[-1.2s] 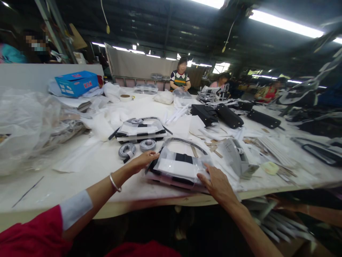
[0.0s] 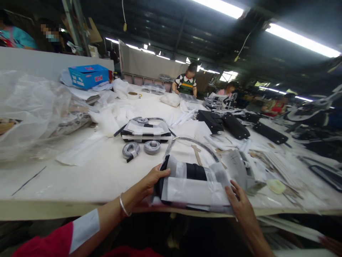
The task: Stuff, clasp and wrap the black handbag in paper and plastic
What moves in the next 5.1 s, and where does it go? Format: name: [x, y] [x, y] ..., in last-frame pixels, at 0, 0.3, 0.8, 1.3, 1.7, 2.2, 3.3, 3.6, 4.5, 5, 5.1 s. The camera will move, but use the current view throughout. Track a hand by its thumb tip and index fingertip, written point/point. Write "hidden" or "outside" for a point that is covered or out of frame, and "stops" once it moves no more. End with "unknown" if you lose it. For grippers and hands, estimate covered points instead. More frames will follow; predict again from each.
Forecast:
black handbag wrapped in paper and plastic: [193, 187] [191, 188] [190, 182] [187, 178] stops
brown and white hang tag on string: hidden hidden hidden hidden hidden [206, 143] [212, 137] [198, 147] [205, 201] [201, 199] [201, 199]
left hand: [173, 171]/[173, 165] [170, 169]/[170, 167] [174, 161]/[168, 161] [160, 157]/[160, 161] [162, 158]/[160, 164] unknown
right hand: [227, 186]/[229, 182] [224, 185]/[225, 183] [224, 187]/[223, 185] [224, 159]/[219, 161] [211, 146]/[206, 142] [208, 144]/[208, 146] [225, 122]/[224, 130] [212, 132]/[212, 134] [222, 217]/[216, 202] [217, 227]/[211, 222] [220, 226]/[216, 224]

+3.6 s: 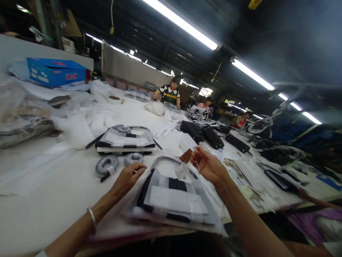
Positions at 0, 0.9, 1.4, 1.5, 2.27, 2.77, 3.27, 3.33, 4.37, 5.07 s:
brown and white hang tag on string: [184, 161] [190, 217] [189, 219] [189, 219] [187, 222] [181, 186] [173, 180] [174, 181] hidden hidden
left hand: [146, 168]/[147, 169] [181, 210]/[183, 209] outside outside [162, 174]/[166, 174] [151, 167]/[153, 165] [155, 170]/[156, 172] [154, 170]/[155, 172] [154, 166]/[150, 169] [153, 168]/[155, 166]
right hand: [198, 146]/[198, 148] [213, 245]/[206, 225] outside/[200, 248] [210, 253]/[205, 249] [188, 178]/[187, 181] [162, 171]/[162, 172] [153, 172]/[156, 173] [154, 172]/[156, 172] [162, 172]/[161, 168] [156, 179]/[156, 171]

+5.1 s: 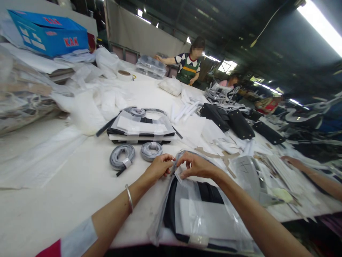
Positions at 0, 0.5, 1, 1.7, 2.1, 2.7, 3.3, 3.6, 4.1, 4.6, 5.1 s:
brown and white hang tag on string: hidden hidden hidden hidden [171, 162] [167, 160] [163, 179] stops
coiled strap in white wrap: [151, 151] [151, 151] [151, 151] [151, 151] [151, 151] [151, 151] [151, 151] [151, 151] [148, 153] [143, 148] [146, 170]
left hand: [174, 163]/[176, 160] [173, 164]/[176, 158] [175, 165]/[176, 158] [174, 159]/[177, 158] [171, 157]/[170, 147] [163, 155]/[168, 150] [157, 150]/[163, 149] [143, 147]/[149, 147] [138, 153]/[147, 154] [139, 160]/[140, 155] [142, 184]/[145, 176]
right hand: [181, 179]/[178, 168] [182, 170]/[178, 167] [188, 160]/[185, 161] [174, 166]/[174, 160] [170, 159]/[172, 157] [172, 169]/[173, 168] [181, 148]/[178, 148] [209, 166]/[208, 168] unknown

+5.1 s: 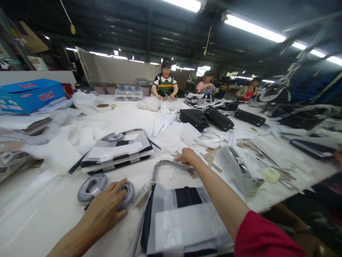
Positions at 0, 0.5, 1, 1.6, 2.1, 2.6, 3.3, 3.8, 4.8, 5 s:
coiled strap in white wrap: [125, 193] [126, 194] [129, 194] [125, 197] [122, 207] [113, 211] [178, 177] [176, 178] [171, 170] [173, 169]
brown and white paper strip: [191, 171] [191, 171] [189, 172] [210, 164] hidden hidden [219, 177] [214, 175] [189, 171] [181, 168]
left hand: [119, 210]/[124, 200] [121, 209]/[129, 196] [124, 207]/[130, 195] [123, 198]/[121, 195] [117, 202]/[126, 196] [98, 209]/[106, 200] [175, 168]/[169, 170] [179, 173]/[180, 174] [166, 165]/[167, 159] [168, 163]/[168, 160]

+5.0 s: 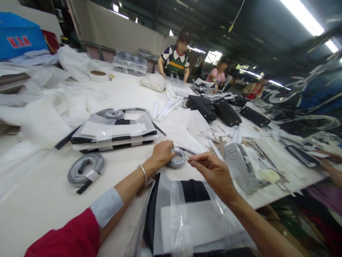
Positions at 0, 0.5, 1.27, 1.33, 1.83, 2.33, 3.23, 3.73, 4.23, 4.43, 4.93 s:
brown and white paper strip: [194, 161] [190, 164] [183, 156] [183, 157] [178, 153] [175, 149] [180, 147] [182, 147] [181, 152] [180, 151] hidden
left hand: [172, 151]/[172, 147] [175, 150]/[176, 146] [174, 137]/[172, 148] [174, 138]/[172, 151] [178, 147]/[174, 149] [173, 145]/[169, 148] [181, 151]/[178, 145] [181, 155]/[180, 152] [180, 153]/[179, 151] stops
right hand: [192, 161]/[192, 160] [185, 160]/[182, 162] [182, 152]/[177, 145] [182, 152]/[175, 144] [178, 156]/[171, 151] [179, 153]/[174, 152] [178, 150]/[183, 150] [180, 148]/[184, 147] [181, 149]/[182, 149] [182, 151]/[180, 151] [184, 161]/[179, 150]

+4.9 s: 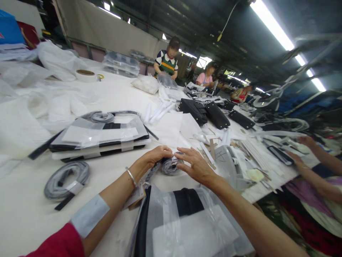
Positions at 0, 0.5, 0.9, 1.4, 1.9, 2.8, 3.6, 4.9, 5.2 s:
black handbag wrapped in paper and plastic: [184, 221] [184, 221] [184, 221] [184, 221] [184, 221] [184, 221] [184, 221] [192, 226] [193, 225]
brown and white hang tag on string: [135, 198] [135, 198] [135, 198] [135, 198] [135, 198] [135, 198] [135, 198] [146, 181] [147, 188]
coiled strap in white wrap: [171, 166] [173, 161] [174, 161] [174, 159] [175, 158] [179, 158] [178, 161] [178, 164] [177, 164]
left hand: [174, 157]/[173, 155] [176, 154]/[173, 153] [176, 153]/[172, 153] [175, 153]/[172, 153] [175, 152]/[173, 150] [180, 156]/[179, 147] [178, 153]/[179, 147] [174, 160]/[170, 154] [180, 168]/[172, 156]
right hand: [178, 166]/[173, 155] [255, 170]/[255, 172] [250, 176]/[250, 177] [261, 186]/[259, 186] unknown

